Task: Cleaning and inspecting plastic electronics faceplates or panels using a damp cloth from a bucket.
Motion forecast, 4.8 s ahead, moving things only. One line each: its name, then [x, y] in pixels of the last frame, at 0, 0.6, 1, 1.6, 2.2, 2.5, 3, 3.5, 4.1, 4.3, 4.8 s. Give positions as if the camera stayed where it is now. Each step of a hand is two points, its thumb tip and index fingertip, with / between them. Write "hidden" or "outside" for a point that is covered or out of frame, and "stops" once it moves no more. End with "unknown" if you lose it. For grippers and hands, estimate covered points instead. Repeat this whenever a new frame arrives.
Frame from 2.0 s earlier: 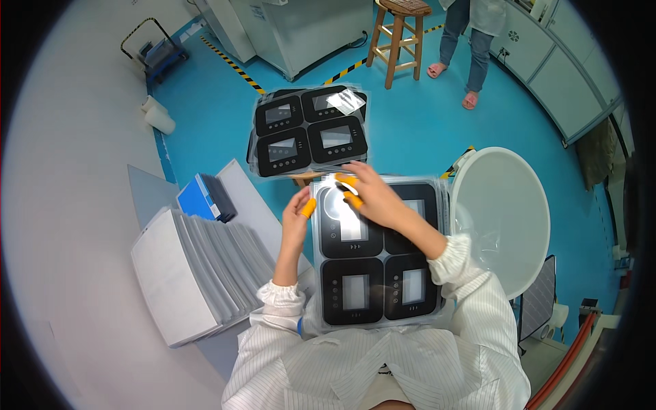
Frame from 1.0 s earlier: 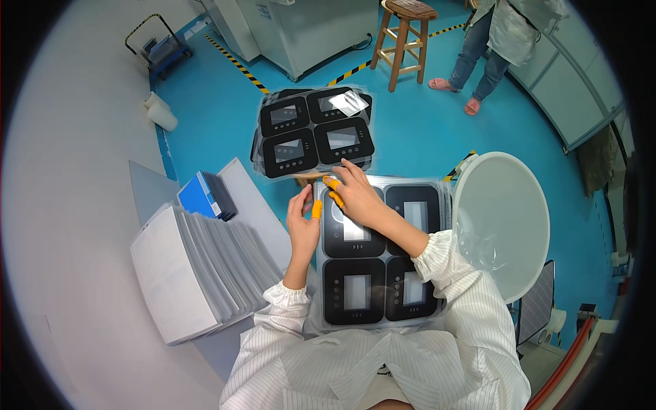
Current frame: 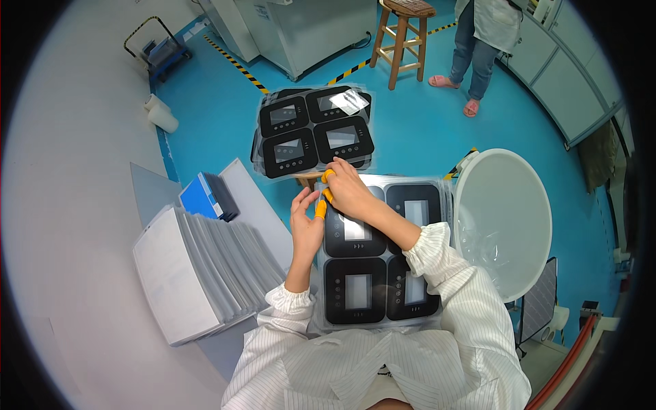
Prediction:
sheet of four black faceplates: [386, 256] [387, 259] [387, 259] [386, 259] [381, 256] [239, 160] [293, 77] [306, 110] [303, 120] stops
clear protective film: hidden [385, 258] [387, 259] [385, 259] [385, 256] [408, 200] [479, 249] [502, 260] [471, 247] [479, 252] [479, 252]
left hand: [316, 215]/[318, 194] [321, 214]/[322, 194] [320, 216]/[323, 195] [321, 215]/[321, 197] [292, 179]/[304, 179] [178, 181]/[181, 173] [236, 139]/[235, 133] [246, 154]/[249, 145] [272, 168]/[270, 152] [299, 192]/[304, 171] [317, 209]/[316, 198]
right hand: [332, 190]/[330, 178] [336, 202]/[329, 182] [337, 199]/[327, 176] [335, 199]/[330, 187] [354, 229]/[350, 229] [521, 202]/[513, 202] [484, 251]/[486, 245] [523, 261]/[525, 261] [478, 254]/[479, 246] [503, 208]/[506, 200] [351, 191]/[345, 170]

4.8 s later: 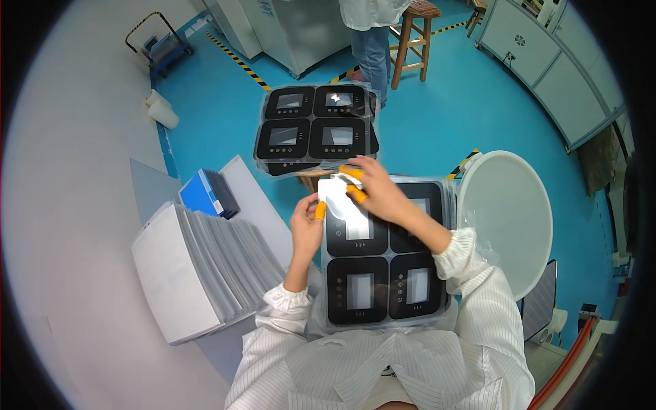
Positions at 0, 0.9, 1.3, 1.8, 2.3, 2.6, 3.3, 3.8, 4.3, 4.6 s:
sheet of four black faceplates: [390, 255] [390, 255] [388, 254] [386, 260] [266, 127] [272, 68] [308, 109] [302, 120] stops
clear protective film: hidden hidden [388, 255] [380, 261] [487, 190] [513, 227] [476, 249] stops
left hand: [321, 208]/[319, 197] [320, 215]/[319, 195] [318, 208]/[319, 192] [329, 185]/[339, 185] [194, 155]/[197, 146] [215, 137]/[216, 127] [248, 147]/[254, 137] [286, 195]/[282, 182] [318, 216]/[322, 205] [317, 220]/[320, 203]
right hand: [355, 191]/[349, 169] [343, 201]/[332, 187] [337, 193]/[336, 187] [356, 218]/[355, 212] [551, 211]/[546, 207] [542, 225]/[538, 215] [537, 227]/[535, 222] [430, 171]/[424, 160] [331, 202]/[325, 181] [333, 203]/[325, 184]

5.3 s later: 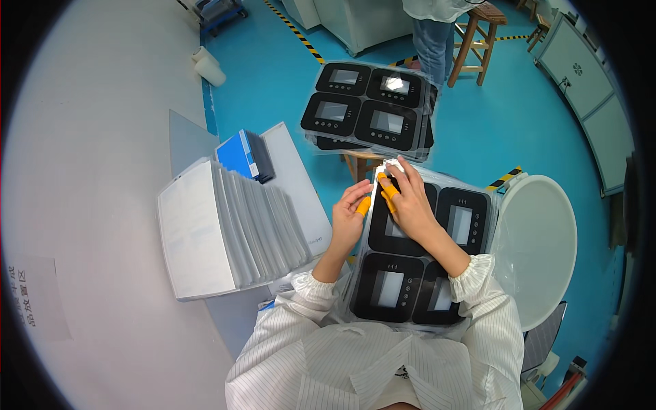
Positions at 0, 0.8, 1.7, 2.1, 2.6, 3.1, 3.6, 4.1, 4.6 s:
sheet of four black faceplates: [426, 258] [425, 261] [339, 68] [372, 81] [374, 103] stops
clear protective film: hidden [435, 258] [529, 266] [519, 262] [531, 264] stops
left hand: [363, 211]/[373, 188] [366, 175]/[377, 176] [270, 115]/[275, 104] [298, 115]/[305, 104] [332, 166]/[334, 152] [355, 178]/[360, 177] [354, 156]/[355, 153] [356, 151]/[359, 148] [356, 158]/[361, 161]
right hand: [393, 196]/[385, 180] [399, 227]/[403, 222] [551, 275]/[557, 273] [516, 272]/[517, 272] [502, 200]/[503, 188] [402, 184]/[401, 165] [397, 188]/[394, 174] [397, 184]/[399, 175] [402, 214]/[405, 208]

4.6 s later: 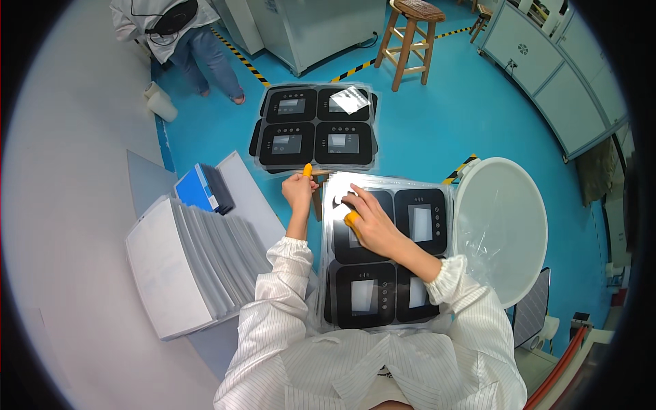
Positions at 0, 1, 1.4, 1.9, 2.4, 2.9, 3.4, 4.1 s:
sheet of four black faceplates: [396, 261] [371, 212] [357, 143] [351, 120] [331, 83] [317, 103] [322, 121] [315, 124]
clear protective film: [396, 261] [387, 218] [484, 222] [504, 237] [479, 259] [489, 236] [490, 242] [483, 242]
left hand: [305, 178]/[311, 179] [281, 164]/[288, 162] [256, 126]/[263, 119] [264, 130]/[273, 117] [258, 133]/[261, 122] [255, 151]/[261, 139] [261, 168]/[263, 163] [259, 173]/[262, 172]
right hand: [355, 223]/[357, 218] [434, 236]/[428, 232] [538, 223]/[535, 218] [559, 249]/[558, 243] [475, 271]/[478, 250] [498, 253]/[508, 252] [505, 239]/[498, 238] [465, 259]/[478, 240]

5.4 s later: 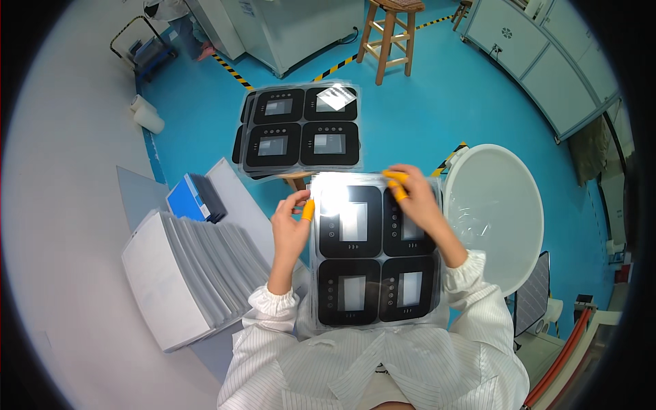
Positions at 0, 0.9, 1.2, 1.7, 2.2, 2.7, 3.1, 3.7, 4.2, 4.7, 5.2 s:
sheet of four black faceplates: [381, 257] [381, 257] [381, 257] [378, 260] [260, 140] [286, 82] [298, 97] [297, 117] stops
clear protective film: hidden hidden [382, 259] [377, 261] [484, 229] [476, 243] [476, 236] stops
left hand: [308, 208]/[306, 192] [311, 220]/[311, 201] [309, 224]/[313, 201] [306, 193]/[316, 190] [198, 150]/[207, 150] [226, 140]/[227, 132] [242, 145]/[244, 135] [240, 161]/[237, 158] [249, 167]/[233, 159] [310, 212]/[302, 191] [310, 213]/[303, 193]
right hand: [395, 186]/[390, 175] [332, 201]/[322, 185] [331, 189]/[328, 181] [345, 228]/[339, 221] [537, 225]/[533, 221] [452, 265]/[450, 259] [513, 256]/[515, 251] [514, 221]/[513, 211] [433, 188]/[426, 174] [329, 208]/[321, 185] [331, 206]/[321, 187]

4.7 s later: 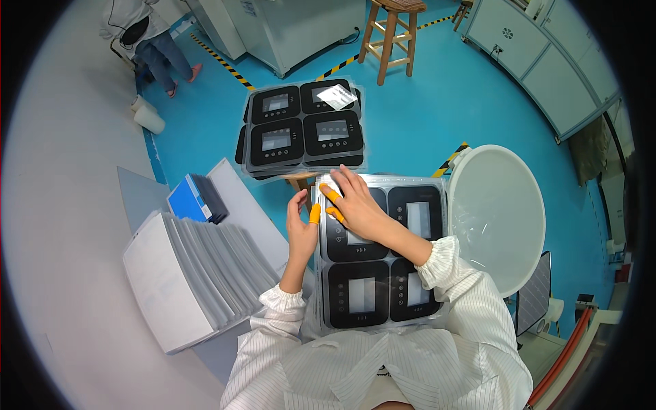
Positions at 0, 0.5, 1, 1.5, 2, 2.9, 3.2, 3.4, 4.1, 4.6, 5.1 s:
sheet of four black faceplates: [388, 258] [388, 258] [388, 258] [388, 258] [394, 261] [288, 74] [299, 95] [304, 103] [304, 119] stops
clear protective film: hidden hidden hidden [390, 261] [396, 260] [468, 234] [472, 234] [475, 237] [480, 234] stops
left hand: [314, 213]/[306, 192] [314, 214]/[307, 194] [315, 214]/[308, 194] [306, 218]/[303, 194] [326, 178]/[336, 183] [223, 134]/[226, 124] [234, 139]/[238, 129] [234, 146]/[238, 136] [246, 166]/[226, 160] [308, 213]/[315, 193] [315, 214]/[321, 199]
right hand: [334, 209]/[326, 186] [336, 207]/[326, 188] [339, 204]/[327, 191] [337, 202]/[336, 196] [366, 230]/[365, 229] [459, 258]/[456, 256] [487, 241]/[486, 239] [490, 233]/[488, 230] [451, 180]/[447, 169] [343, 202]/[338, 179] [333, 195]/[332, 179]

